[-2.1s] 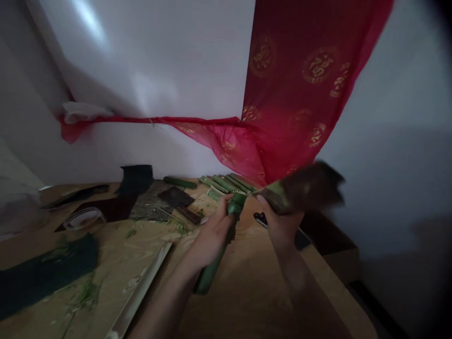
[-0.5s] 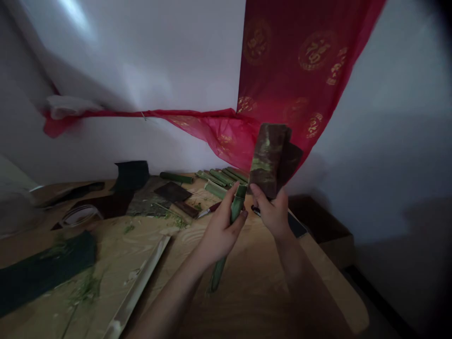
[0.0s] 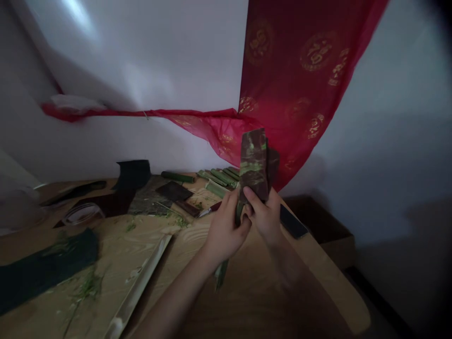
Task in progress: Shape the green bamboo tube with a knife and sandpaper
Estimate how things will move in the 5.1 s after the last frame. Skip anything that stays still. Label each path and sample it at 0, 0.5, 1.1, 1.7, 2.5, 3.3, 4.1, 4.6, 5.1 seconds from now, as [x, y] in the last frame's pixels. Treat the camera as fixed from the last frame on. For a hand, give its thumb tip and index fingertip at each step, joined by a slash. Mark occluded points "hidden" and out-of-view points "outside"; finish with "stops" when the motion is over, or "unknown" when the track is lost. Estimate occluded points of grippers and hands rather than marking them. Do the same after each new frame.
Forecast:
green bamboo piece: [231, 237] [221, 220] [195, 222] [202, 206] [196, 207] [196, 211] [202, 208] [194, 214] [194, 220]
folded brown sandpaper: [257, 167] [276, 160] [228, 176] [243, 171] [242, 170] [235, 176] [240, 171] [230, 175] [233, 172]
left hand: [244, 214]/[248, 191] [239, 204]/[239, 198] [225, 206]/[219, 205] [216, 205]/[207, 204] [209, 205]/[202, 206] [210, 208]/[205, 209] [222, 208]/[216, 210] [226, 207]/[225, 202] [231, 201]/[225, 202]
right hand: [244, 188]/[251, 194] [257, 182]/[256, 186] [229, 197]/[231, 193] [241, 190]/[243, 184] [238, 190]/[241, 180] [235, 193]/[236, 181] [239, 188]/[242, 177] [230, 195]/[231, 184] [230, 191]/[233, 183]

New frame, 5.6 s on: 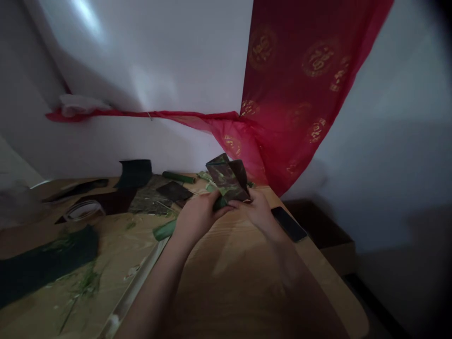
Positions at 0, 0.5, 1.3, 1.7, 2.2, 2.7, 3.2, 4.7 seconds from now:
folded brown sandpaper: [229, 179] [231, 178] [233, 179] [235, 177] [231, 182] [231, 189] [230, 185] [224, 186]
left hand: [232, 206]/[221, 200] [230, 208]/[219, 203] [223, 215]/[218, 215] [220, 213]/[215, 215] [219, 212]/[213, 215] [217, 214]/[209, 216] [218, 216]/[211, 216] [214, 221]/[209, 216]
right hand: [228, 201]/[231, 193] [228, 200]/[230, 189] [232, 201]/[234, 186] [232, 199]/[235, 191] [232, 201]/[237, 202] [229, 202]/[236, 204] [230, 200]/[236, 202] [227, 209]/[232, 206]

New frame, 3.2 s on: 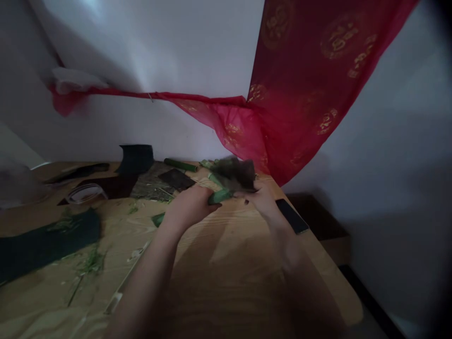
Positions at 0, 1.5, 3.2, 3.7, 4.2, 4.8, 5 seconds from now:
green bamboo piece: [193, 207] [192, 208] [210, 197] [225, 206] stops
folded brown sandpaper: [234, 174] [228, 175] hidden [266, 194] [269, 193] [265, 186] [264, 186]
left hand: [220, 204]/[212, 204] [216, 209]/[211, 205] [230, 182]/[222, 196] [247, 193]/[240, 206] stops
right hand: [233, 189]/[239, 192] [230, 198]/[235, 195] unknown

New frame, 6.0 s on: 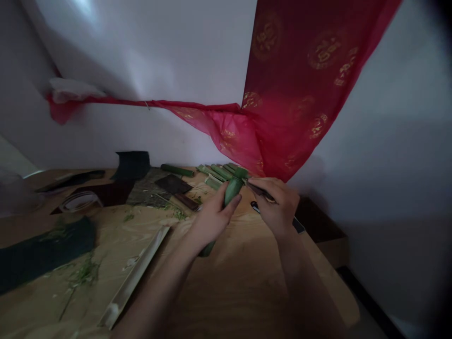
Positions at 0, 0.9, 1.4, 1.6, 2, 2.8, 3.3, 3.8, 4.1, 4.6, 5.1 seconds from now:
green bamboo piece: hidden [215, 271] [197, 287] [195, 289] [197, 294] [199, 302] [198, 305] stops
folded brown sandpaper: [261, 192] [262, 223] [249, 249] [248, 255] [240, 262] [252, 263] [245, 279] [245, 279] [244, 288] [248, 295] [248, 293]
right hand: [254, 186]/[248, 182] [252, 210]/[253, 208] [241, 251]/[242, 249] [241, 256]/[243, 254] [230, 253]/[230, 250] [240, 248]/[241, 250] [231, 255]/[234, 258] [233, 256]/[234, 259] [233, 257]/[233, 260] stops

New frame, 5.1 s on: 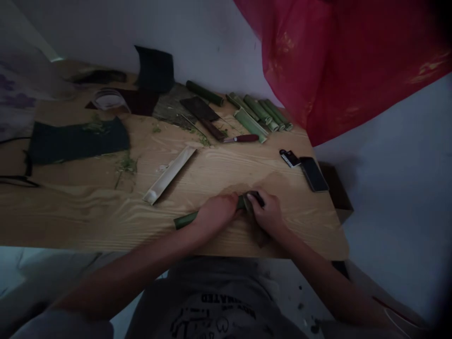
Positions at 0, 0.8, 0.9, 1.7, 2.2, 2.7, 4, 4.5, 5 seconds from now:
folded brown sandpaper: [256, 216] [255, 216] [257, 207] [254, 212] [255, 210] [252, 215] [256, 209] [244, 195] [248, 201]
right hand: [250, 191]/[249, 192] [250, 191]/[248, 193] [250, 191]/[248, 192] [250, 192]/[245, 193] [249, 194]/[247, 194] [250, 193]/[246, 192] [244, 190]/[243, 191] [237, 179]/[236, 180] [241, 183]/[241, 183]

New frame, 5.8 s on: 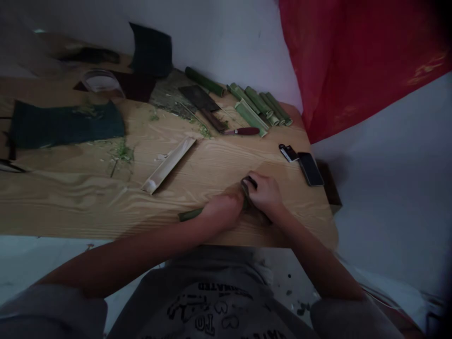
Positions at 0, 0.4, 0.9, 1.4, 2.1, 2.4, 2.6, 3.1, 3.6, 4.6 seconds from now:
green bamboo piece: [212, 209] [216, 211] [216, 213] [217, 213] [220, 216] [219, 219] [219, 219] [222, 213] [234, 209] [216, 221]
folded brown sandpaper: [252, 200] [259, 209] [259, 214] [261, 217] [265, 222] [255, 194] [255, 192] [278, 227] [288, 211] [272, 207]
left hand: [242, 210]/[238, 203] [243, 212]/[239, 207] [244, 214]/[240, 208] [243, 214]/[240, 209] [246, 217]/[243, 212] [247, 216]/[242, 212] [247, 217]/[242, 212] [252, 214]/[242, 208] [241, 214]/[248, 202] [239, 213]/[236, 206]
right hand: [247, 184]/[246, 185] [255, 192]/[254, 193] [257, 195]/[256, 196] [259, 196]/[257, 197] [264, 202]/[262, 201] [254, 177]/[253, 178] [254, 175]/[252, 175] [277, 210]/[275, 208] [280, 205]/[279, 199] [265, 189]/[263, 185]

